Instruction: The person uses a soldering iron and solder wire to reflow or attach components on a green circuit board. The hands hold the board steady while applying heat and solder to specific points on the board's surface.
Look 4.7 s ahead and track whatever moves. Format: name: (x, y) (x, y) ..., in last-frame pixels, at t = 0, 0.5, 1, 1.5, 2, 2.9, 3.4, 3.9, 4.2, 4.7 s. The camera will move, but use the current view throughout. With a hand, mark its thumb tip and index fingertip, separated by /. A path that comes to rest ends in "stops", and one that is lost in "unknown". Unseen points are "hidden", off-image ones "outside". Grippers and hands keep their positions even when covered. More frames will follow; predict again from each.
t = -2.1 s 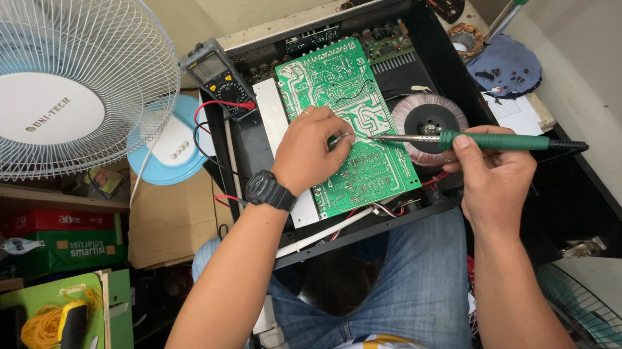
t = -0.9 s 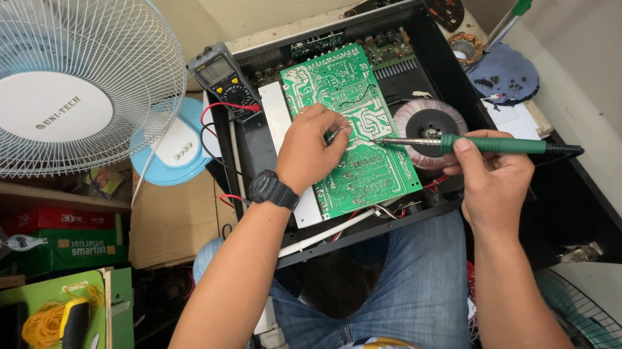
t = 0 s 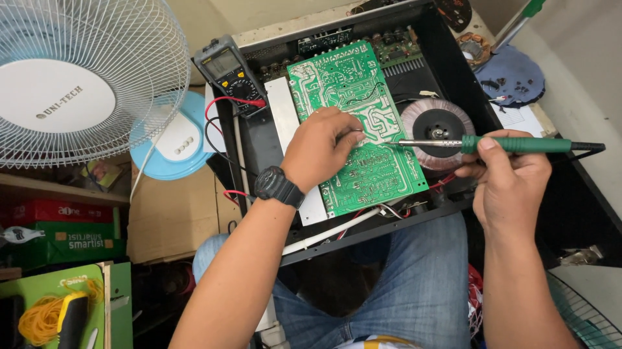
left hand: (362, 133)/(361, 136) (359, 140)/(359, 142) (360, 145)/(362, 146) (362, 145)/(363, 146) (363, 145)/(363, 146) (363, 146)/(363, 146) (366, 146)/(366, 147) (356, 133)/(363, 134) (355, 132)/(362, 131) (360, 133)/(363, 134)
right hand: (486, 139)/(483, 140) (496, 136)/(492, 140) (482, 147)/(493, 137) (477, 146)/(489, 137) (476, 147)/(488, 137) (476, 148)/(488, 137) (475, 147)/(486, 138) (476, 147)/(488, 137) (476, 146)/(487, 137) (488, 144)/(495, 139)

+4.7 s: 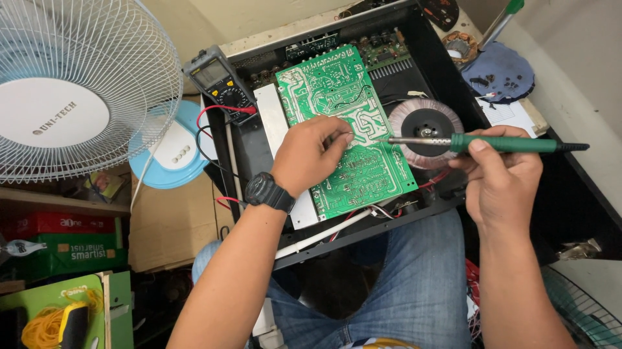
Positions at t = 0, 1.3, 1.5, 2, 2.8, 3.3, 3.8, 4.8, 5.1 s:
green-handled soldering iron: (483, 143) (472, 144) (477, 142) (480, 145) (476, 137) (478, 135) (499, 139) (495, 136) (503, 136)
left hand: (348, 136)/(352, 137) (346, 133)/(347, 139) (345, 133)/(345, 140) (338, 138)/(341, 145) (340, 135)/(342, 134) (337, 139)/(336, 145) (350, 139)/(351, 142) stops
right hand: (474, 141)/(481, 136) (463, 143)/(471, 139) (468, 141)/(474, 137) (472, 143)/(480, 134) (472, 127)/(478, 129) (475, 125)/(480, 128) (494, 133)/(507, 126) (491, 129)/(503, 126) (501, 130)/(511, 126)

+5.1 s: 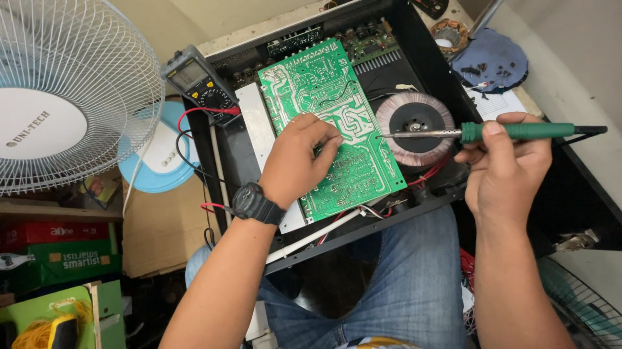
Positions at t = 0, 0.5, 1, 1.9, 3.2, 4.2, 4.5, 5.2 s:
green-handled soldering iron: (494, 132) (493, 132) (484, 131) (473, 131) (470, 131) (484, 128) (485, 128) (462, 127)
thin solder wire: (342, 139) (340, 139) (342, 140) (349, 146) (346, 143) (342, 128) (334, 122) (310, 121)
left hand: (335, 140)/(339, 142) (334, 139)/(335, 141) (334, 140)/(337, 145) (343, 147)/(344, 148) (339, 140)/(341, 144) (335, 130)/(340, 128) (326, 126)/(333, 123) (306, 119)/(304, 128)
right hand: (491, 125)/(501, 121) (491, 124)/(501, 119) (481, 125)/(489, 120) (469, 123)/(476, 122) (466, 123)/(474, 121) (483, 121)/(488, 117) (483, 120)/(489, 118) (459, 119)/(466, 116)

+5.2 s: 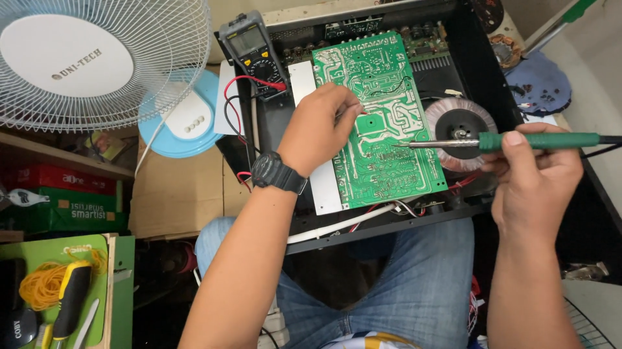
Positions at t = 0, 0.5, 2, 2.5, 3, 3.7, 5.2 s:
green-handled soldering iron: (513, 142) (504, 141) (488, 143) (488, 142) (487, 142) (497, 140) (488, 138)
thin solder wire: (362, 110) (366, 117) (369, 138) (369, 138) (368, 137) (369, 136) (373, 141)
left hand: (357, 107)/(354, 116) (360, 116)/(361, 121) (368, 132)/(362, 135) (368, 132)/(362, 135) (368, 131)/(362, 134) (367, 131)/(362, 134) (371, 136)/(367, 137)
right hand: (512, 133)/(519, 131) (501, 133)/(507, 131) (483, 141)/(497, 130) (482, 141)/(497, 128) (480, 141)/(496, 128) (495, 134)/(504, 129) (486, 131)/(495, 130)

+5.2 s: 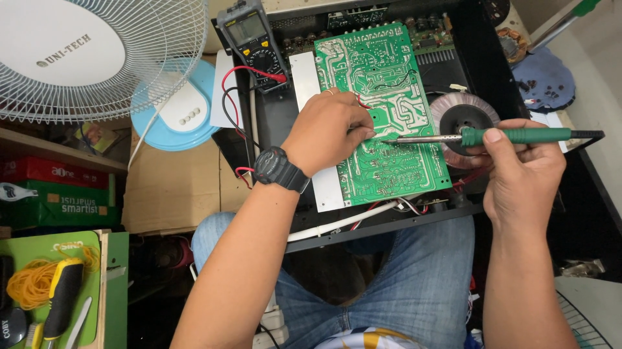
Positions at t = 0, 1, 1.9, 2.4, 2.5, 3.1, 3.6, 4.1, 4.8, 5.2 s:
green-handled soldering iron: (493, 136) (494, 136) (496, 137) (491, 136) (491, 136) (490, 136) (491, 137) (508, 134) (492, 139) (486, 139)
thin solder wire: (374, 137) (374, 134) (370, 118) (372, 133) (372, 133) (373, 134) (372, 124) (370, 122) (365, 134) (365, 136)
left hand: (373, 132)/(369, 132) (374, 129)/(370, 129) (363, 117)/(365, 118) (370, 127)/(368, 127) (371, 127)/(369, 127) (372, 129)/(369, 129) (368, 120)/(366, 121) (367, 119)/(365, 118) (362, 127)/(362, 131) (363, 130)/(362, 133)
right hand: (491, 128)/(501, 127) (492, 129)/(501, 127) (495, 129)/(504, 128) (489, 129)/(499, 127) (489, 128)/(499, 126) (488, 129)/(498, 126) (490, 129)/(499, 127) (510, 129)/(513, 128) (489, 133)/(499, 130) (482, 134)/(493, 129)

